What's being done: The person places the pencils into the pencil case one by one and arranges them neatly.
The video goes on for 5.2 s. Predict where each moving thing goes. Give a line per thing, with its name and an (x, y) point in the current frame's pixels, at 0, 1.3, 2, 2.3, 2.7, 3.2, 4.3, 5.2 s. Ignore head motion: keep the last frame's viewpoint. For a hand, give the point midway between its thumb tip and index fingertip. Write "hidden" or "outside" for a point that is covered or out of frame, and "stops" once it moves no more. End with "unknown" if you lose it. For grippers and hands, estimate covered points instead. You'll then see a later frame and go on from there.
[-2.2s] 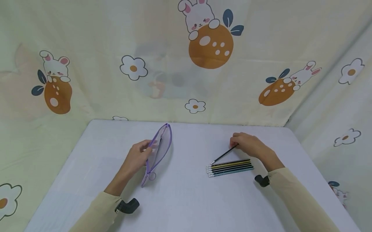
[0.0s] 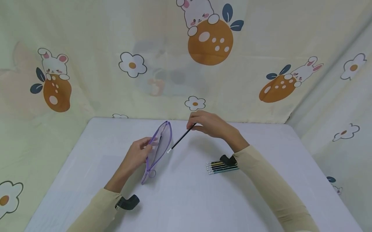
black pencil with white eraser: (181, 138) (164, 147) (158, 150) stops
right hand: (196, 130) (178, 133) (173, 137) (175, 137) (183, 139) (198, 144) (231, 153) (239, 157)

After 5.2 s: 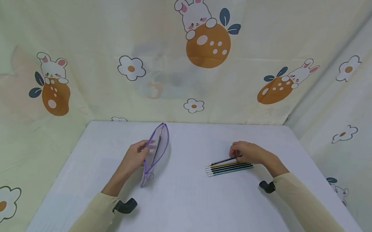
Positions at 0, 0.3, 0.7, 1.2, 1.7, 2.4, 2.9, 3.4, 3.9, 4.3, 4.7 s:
black pencil with white eraser: (225, 160) (225, 160) (226, 156) (225, 153) (220, 148) (210, 146) (202, 143) (194, 141) (186, 136) (178, 138) (171, 142)
right hand: (238, 158) (239, 157) (240, 155) (238, 149) (233, 144) (225, 139) (217, 135) (209, 134) (200, 133) (194, 133) (187, 133)

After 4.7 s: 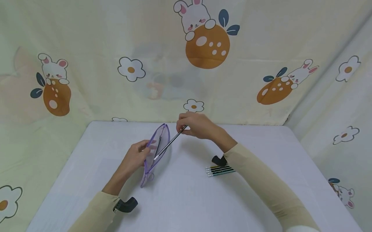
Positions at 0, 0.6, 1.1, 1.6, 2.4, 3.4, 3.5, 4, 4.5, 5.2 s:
black pencil with white eraser: (170, 142) (162, 149) (157, 150) stops
yellow pencil: (214, 167) (214, 167) (214, 167) (214, 167) (214, 167) (214, 167) (214, 167) (224, 162) (222, 161) (220, 158)
right hand: (187, 133) (175, 138) (171, 137) (188, 141) (213, 149) (234, 155) (236, 156) (237, 156) (238, 158) (238, 154)

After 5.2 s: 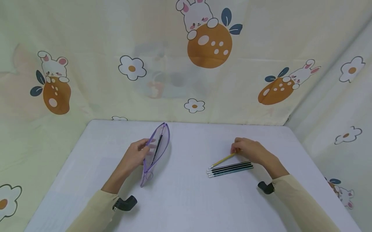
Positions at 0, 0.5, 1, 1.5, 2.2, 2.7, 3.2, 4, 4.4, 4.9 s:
yellow pencil: (224, 160) (221, 151) (212, 146) (205, 142) (194, 138) (187, 137) (180, 141) (168, 144) (162, 147) (158, 152)
right hand: (239, 154) (235, 148) (227, 143) (221, 138) (209, 134) (202, 133) (195, 133) (183, 131) (176, 135) (170, 139)

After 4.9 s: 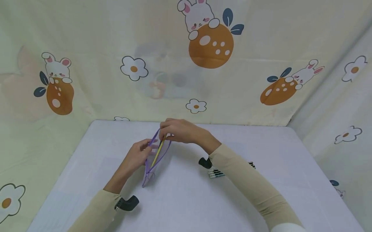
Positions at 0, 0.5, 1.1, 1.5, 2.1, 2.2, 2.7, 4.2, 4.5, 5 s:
right hand: (172, 140) (178, 140) (196, 144) (205, 147) (220, 151) (222, 152) (231, 156) (240, 160) (241, 160) (245, 160)

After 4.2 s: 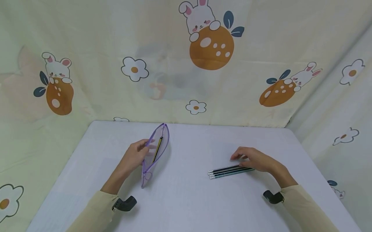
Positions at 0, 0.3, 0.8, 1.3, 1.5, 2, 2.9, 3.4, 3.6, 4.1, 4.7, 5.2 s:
black pencil with white eraser: (230, 168) (228, 166) (228, 166) (228, 163) (227, 161) (222, 153) (208, 144) (199, 142) (195, 140) (185, 137) (176, 140) (171, 144)
right hand: (239, 161) (241, 162) (244, 161) (244, 158) (242, 157) (236, 150) (222, 140) (213, 136) (209, 134) (199, 132) (190, 132) (184, 134)

